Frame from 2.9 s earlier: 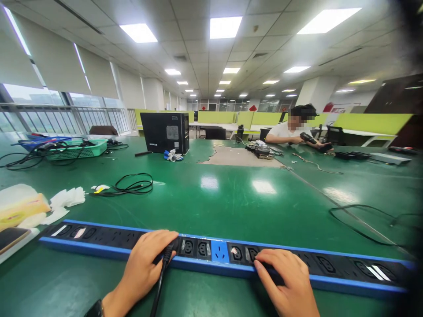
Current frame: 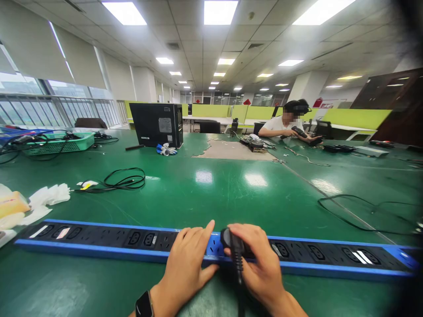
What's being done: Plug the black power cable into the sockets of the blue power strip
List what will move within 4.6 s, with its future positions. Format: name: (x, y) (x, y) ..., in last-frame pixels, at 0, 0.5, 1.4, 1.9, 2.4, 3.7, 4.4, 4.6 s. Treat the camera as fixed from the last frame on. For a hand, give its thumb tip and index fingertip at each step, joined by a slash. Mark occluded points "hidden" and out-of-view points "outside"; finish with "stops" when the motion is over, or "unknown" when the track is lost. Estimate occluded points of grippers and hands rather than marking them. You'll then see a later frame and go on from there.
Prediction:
black power cable with plug: (235, 249) (284, 245) (276, 251) (276, 257) (278, 256) (226, 245) (219, 254) (220, 254)
left hand: (209, 259)/(216, 223) (214, 259)/(216, 224) (215, 256)/(215, 222) (214, 256)/(214, 223) (214, 256)/(215, 223) (211, 258)/(215, 225) (207, 263)/(221, 229) (206, 269)/(227, 239)
right hand: (233, 247)/(231, 232) (276, 241)/(270, 234) (264, 250)/(266, 238) (268, 252)/(269, 246) (262, 252)/(266, 240) (212, 237)/(217, 239) (216, 256)/(209, 238) (224, 262)/(218, 231)

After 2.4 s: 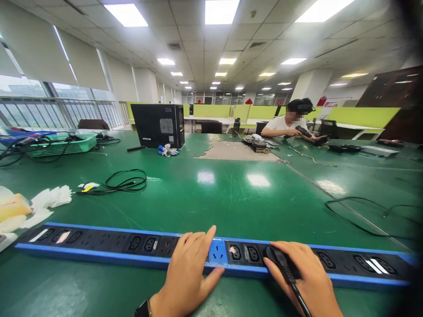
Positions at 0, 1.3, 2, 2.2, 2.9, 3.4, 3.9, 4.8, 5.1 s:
black power cable with plug: (283, 264) (228, 252) (221, 262) (222, 262) (221, 260) (173, 243) (153, 252) (160, 257) (160, 257)
left hand: (216, 264)/(217, 229) (213, 266)/(217, 231) (208, 272)/(223, 235) (207, 277)/(229, 247) (215, 260)/(227, 240) (181, 239)/(178, 223) (162, 249)/(165, 234) (168, 252)/(170, 237) (168, 252)/(170, 236)
right hand: (267, 260)/(270, 246) (213, 243)/(219, 245) (218, 264)/(211, 244) (226, 269)/(219, 236) (225, 266)/(227, 236) (220, 272)/(227, 236) stops

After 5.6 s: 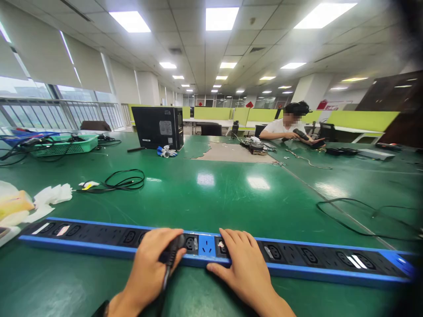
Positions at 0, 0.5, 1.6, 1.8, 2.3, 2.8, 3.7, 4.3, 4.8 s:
black power cable with plug: (172, 254) (209, 251) (209, 249) (209, 249) (208, 250) (278, 246) (266, 251) (264, 255) (271, 268)
left hand: (182, 246)/(183, 230) (211, 250)/(214, 238) (206, 257)/(212, 228) (201, 260)/(213, 227) (201, 256)/(204, 225) (207, 262)/(204, 226) (206, 265)/(204, 228) (206, 265)/(204, 229) (204, 262)/(204, 228)
right hand: (211, 264)/(219, 231) (212, 260)/(218, 231) (215, 258)/(217, 231) (217, 260)/(216, 230) (212, 252)/(202, 235) (258, 232)/(261, 238) (250, 242)/(253, 233) (262, 248)/(251, 238) (228, 221)/(240, 240)

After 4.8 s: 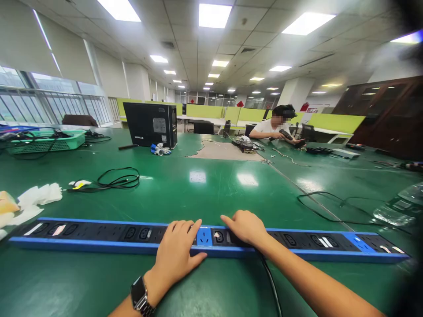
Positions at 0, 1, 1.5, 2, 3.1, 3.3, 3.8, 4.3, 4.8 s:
black power cable with plug: (260, 254) (256, 245) (253, 241) hidden (208, 241) (207, 252) (208, 255) (208, 256) (206, 239)
left hand: (203, 252)/(202, 222) (235, 260)/(220, 231) (249, 256)/(239, 233) (216, 216)/(217, 211) (182, 222)/(184, 220) (180, 223)/(181, 226) (174, 225)/(180, 213) (173, 219)/(178, 219) (178, 219)/(181, 214)
right hand: (224, 215)/(233, 231) (242, 241)/(246, 231) (241, 232)/(244, 231) unknown

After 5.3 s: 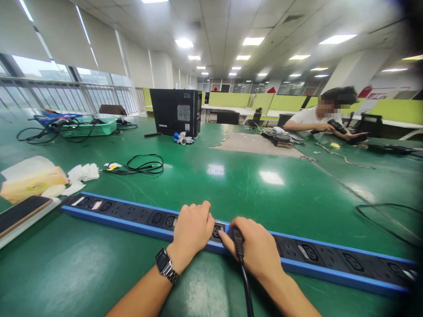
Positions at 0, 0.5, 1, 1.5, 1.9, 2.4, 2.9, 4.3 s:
black power cable with plug: (238, 240) (271, 243) (246, 237) (242, 241) (316, 249) (303, 252) (276, 264) (165, 220)
left hand: (207, 214)/(208, 212) (210, 215)/(207, 220) (210, 215)/(208, 219) (210, 215)/(208, 219) (210, 215)/(208, 219) (213, 218)/(212, 218) (273, 297)/(271, 249) (180, 211)/(181, 199)
right hand: (222, 232)/(231, 233) (244, 215)/(244, 229) (226, 225)/(229, 225) (226, 233)/(231, 225) (292, 240)/(290, 234) (281, 250)/(284, 228) (264, 267)/(264, 245) (262, 256)/(258, 244)

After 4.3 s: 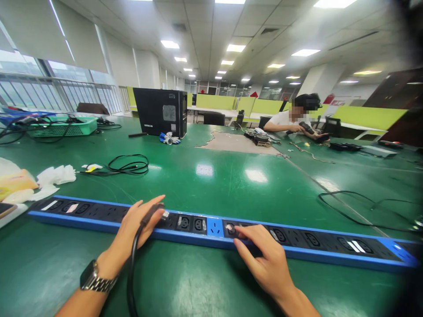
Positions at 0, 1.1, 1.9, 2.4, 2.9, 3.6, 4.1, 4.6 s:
black power cable with plug: (148, 217) (164, 228) (167, 225) (166, 225) (149, 223) (217, 228) stops
left hand: (164, 207)/(165, 196) (178, 226)/(180, 197) (177, 215)/(174, 216) (177, 215)/(175, 214) (166, 207)/(169, 210) (224, 220)/(220, 222) (229, 222)/(217, 221) (215, 244)/(209, 218)
right hand: (238, 241)/(234, 231) (235, 245)/(232, 249) (236, 244)/(233, 247) (236, 244)/(234, 247) (234, 242)/(233, 247) (237, 240)/(234, 247) (235, 240)/(233, 246) (219, 239)/(223, 220)

